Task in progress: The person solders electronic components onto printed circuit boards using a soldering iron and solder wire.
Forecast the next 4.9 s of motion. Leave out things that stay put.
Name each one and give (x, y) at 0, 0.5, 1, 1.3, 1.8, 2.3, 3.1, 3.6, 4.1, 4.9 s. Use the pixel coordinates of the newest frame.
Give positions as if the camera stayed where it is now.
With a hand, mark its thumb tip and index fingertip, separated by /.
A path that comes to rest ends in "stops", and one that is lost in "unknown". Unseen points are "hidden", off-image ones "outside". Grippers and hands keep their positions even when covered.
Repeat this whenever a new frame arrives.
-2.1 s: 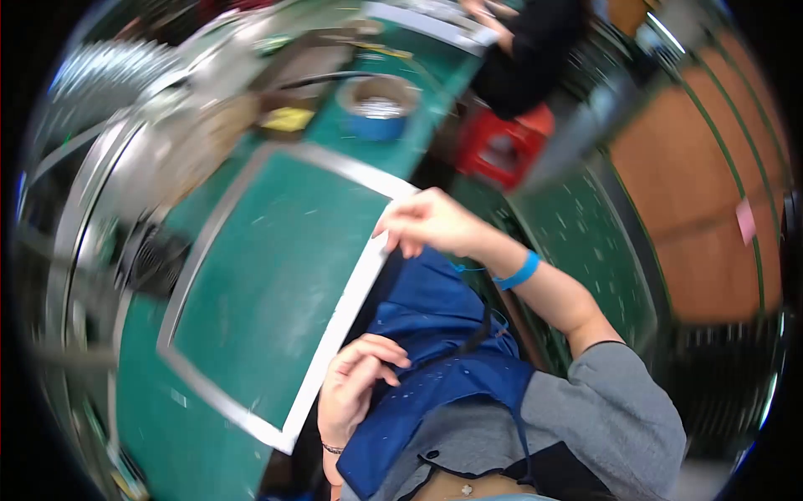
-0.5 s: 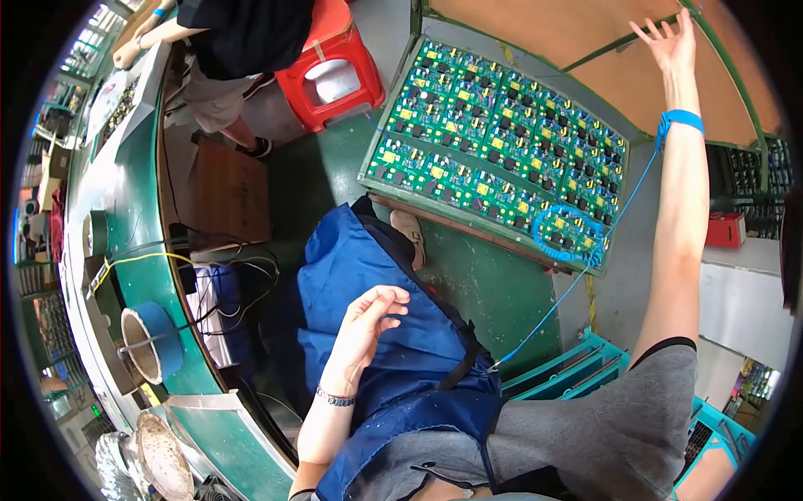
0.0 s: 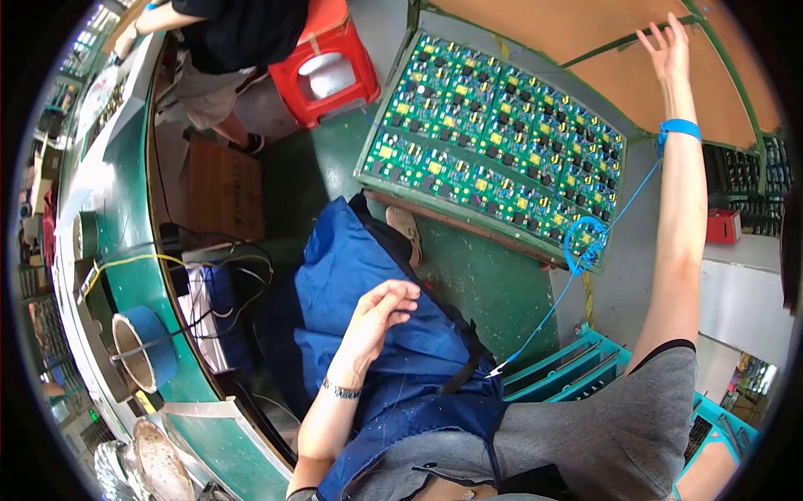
green circuit board: (391, 157) (391, 157) (389, 158) (376, 162) (386, 192) hidden hidden hidden hidden hidden
green circuit board: (438, 173) (438, 173) (438, 173) (438, 173) (444, 172) (419, 181) (427, 206) hidden hidden hidden
green circuit board: (483, 190) (483, 190) (483, 190) (483, 190) (483, 190) (483, 190) (489, 193) (451, 196) (453, 213) hidden
green circuit board: (524, 208) (524, 208) (524, 208) (524, 208) (524, 208) (524, 208) (524, 208) (524, 208) (533, 211) (464, 221)
left hand: (400, 286)/(412, 289) (403, 276)/(415, 281) (396, 245)/(407, 248) (373, 193)/(379, 191) (377, 191)/(380, 186) (367, 186)/(406, 178) (383, 187)/(422, 185) (400, 190)/(440, 191) (416, 188)/(444, 193) (417, 188)/(451, 198)
right hand: (666, 16)/(673, 19) (619, 17)/(633, 20) (398, 184)/(401, 169) (381, 194)/(385, 176) (448, 196)/(450, 181) (416, 218)/(426, 194) (489, 214)/(489, 201) (435, 223)/(443, 210) (530, 231)/(531, 217) (556, 235)/(560, 229)

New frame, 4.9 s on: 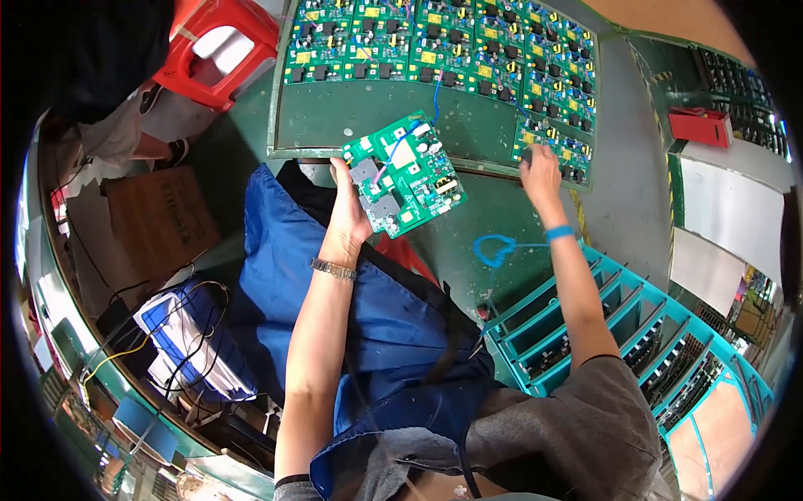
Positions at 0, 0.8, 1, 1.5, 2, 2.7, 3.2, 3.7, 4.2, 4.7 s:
green circuit board: (540, 144) (409, 167) (407, 175) (416, 173) hidden hidden hidden hidden hidden hidden
green circuit board: (575, 159) (575, 159) (578, 152) (575, 147) (379, 228) outside outside outside outside outside
left hand: (330, 155)/(383, 148) (361, 151)/(401, 151) (351, 156)/(390, 158) (365, 152)/(399, 152) (324, 189)/(382, 161) outside outside outside outside outside
right hand: (529, 158)/(533, 150) (428, 213)/(445, 191) (557, 168)/(561, 158) (565, 167)/(570, 156) (369, 309)/(377, 271) outside outside outside outside outside

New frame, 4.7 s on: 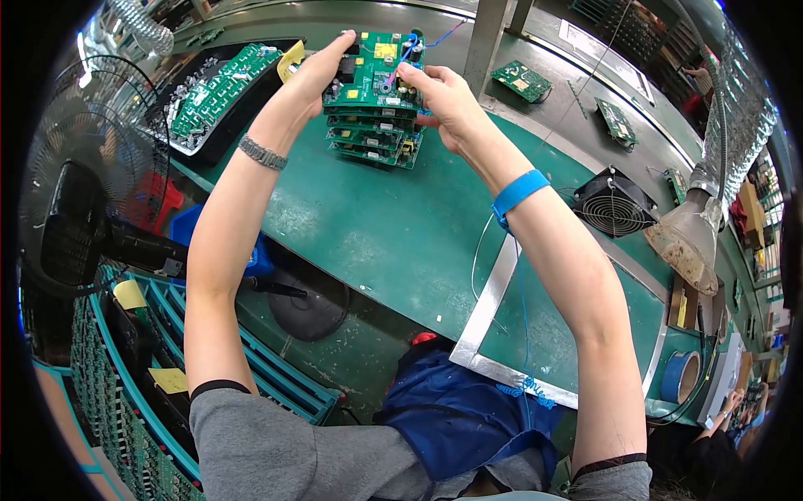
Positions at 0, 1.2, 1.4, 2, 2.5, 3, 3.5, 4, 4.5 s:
green circuit board: outside outside outside outside outside outside outside (522, 499) hidden
left hand: (359, 34)/(371, 46) (599, 476)/(582, 467) (595, 492)/(585, 491) (569, 482)/(557, 475) (561, 483)/(552, 485) (551, 497)/(540, 499) (550, 494)/outside (545, 496)/outside outside
right hand: (401, 63)/(415, 72) (594, 493)/(588, 484) (551, 500)/outside (558, 483)/(561, 486) outside outside outside outside outside

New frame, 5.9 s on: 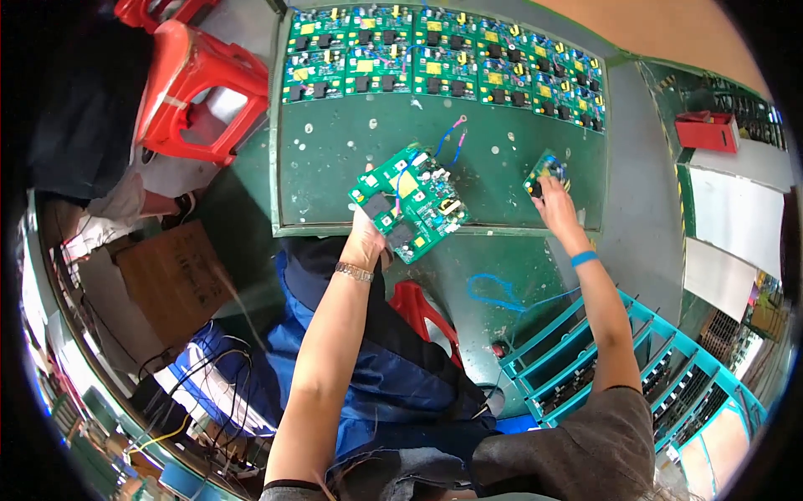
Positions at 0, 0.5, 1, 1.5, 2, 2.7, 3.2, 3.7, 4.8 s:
green circuit board: (547, 175) (378, 213) (383, 222) (381, 221) (372, 221) (354, 233) (324, 296) outside outside
left hand: (364, 168)/(397, 168) (363, 199)/(394, 189) (350, 181)/(389, 173) (343, 183)/(381, 172) (334, 184)/(370, 170) (325, 185)/(374, 168) (277, 236)/(340, 210) unknown
right hand: (536, 199)/(538, 180) (361, 259)/(360, 220) (570, 168)/(603, 156) (506, 139)/(510, 110) (413, 118)/(407, 93) (350, 290)/(327, 208) (352, 372)/(312, 311) outside outside

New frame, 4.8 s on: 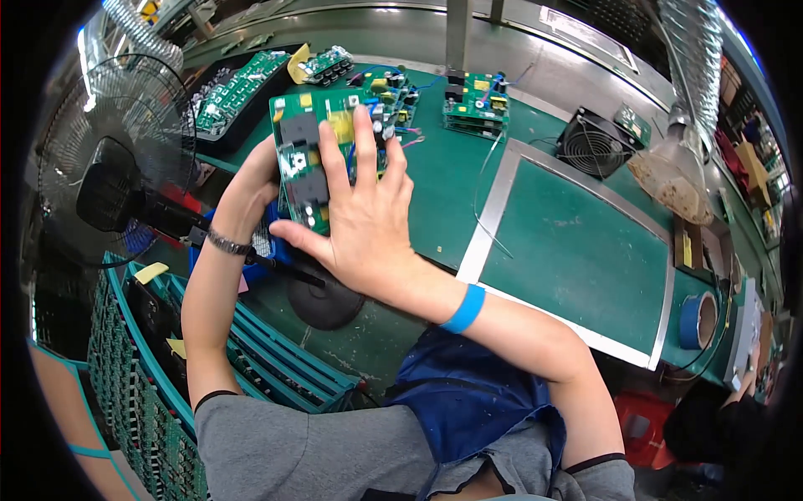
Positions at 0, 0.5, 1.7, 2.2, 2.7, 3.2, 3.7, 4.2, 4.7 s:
green circuit board: (329, 150) (262, 113) (263, 129) (345, 133) (379, 160) (554, 245) (608, 280) stops
soldering iron: hidden hidden hidden hidden hidden (711, 254) (711, 254) (711, 254) (731, 283)
left hand: (297, 116)/(329, 118) (247, 111)/(272, 109) (233, 116)/(245, 116) (317, 118)/(316, 115) (366, 136)/(349, 136) (579, 228)/(601, 206) (599, 302)/(612, 293) (569, 334)/(590, 316) (507, 240)/(516, 235)
right hand: (284, 231)/(331, 129) (228, 152)/(253, 97) (265, 111)/(294, 116) (356, 140)/(384, 126) (541, 261)/(524, 241) unknown

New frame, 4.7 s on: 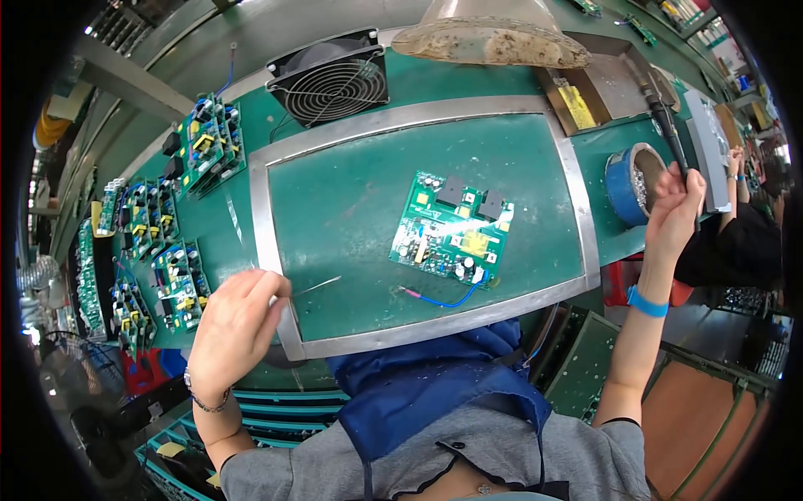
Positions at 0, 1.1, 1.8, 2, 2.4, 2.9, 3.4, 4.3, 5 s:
green circuit board: (453, 229) (412, 234) (403, 224) (403, 224) (403, 224) (403, 224) (403, 224) (401, 226) (400, 232)
soldering iron: (666, 129) (631, 151) (517, 263) (506, 261) (501, 252) (496, 255) (505, 256) (517, 261) (504, 273)
solder wire: (236, 225) (284, 171) (273, 223) (272, 220) (273, 220) (272, 224) (282, 225) (292, 230) (283, 243)
left hand: (281, 307)/(283, 299) (402, 209)/(402, 180) (387, 258)/(393, 243) (385, 254)/(397, 240) (389, 251)/(395, 238) (387, 254)/(393, 238) (398, 268)/(410, 251) (414, 294)/(423, 266) (406, 282)/(414, 266)
right hand: (690, 176)/(679, 161) (634, 154)/(632, 145) (557, 296)/(562, 275) (534, 281)/(536, 265) (530, 266)/(528, 251) (524, 272)/(521, 255) (553, 281)/(551, 266) (574, 294)/(568, 279) (542, 296)/(538, 284)

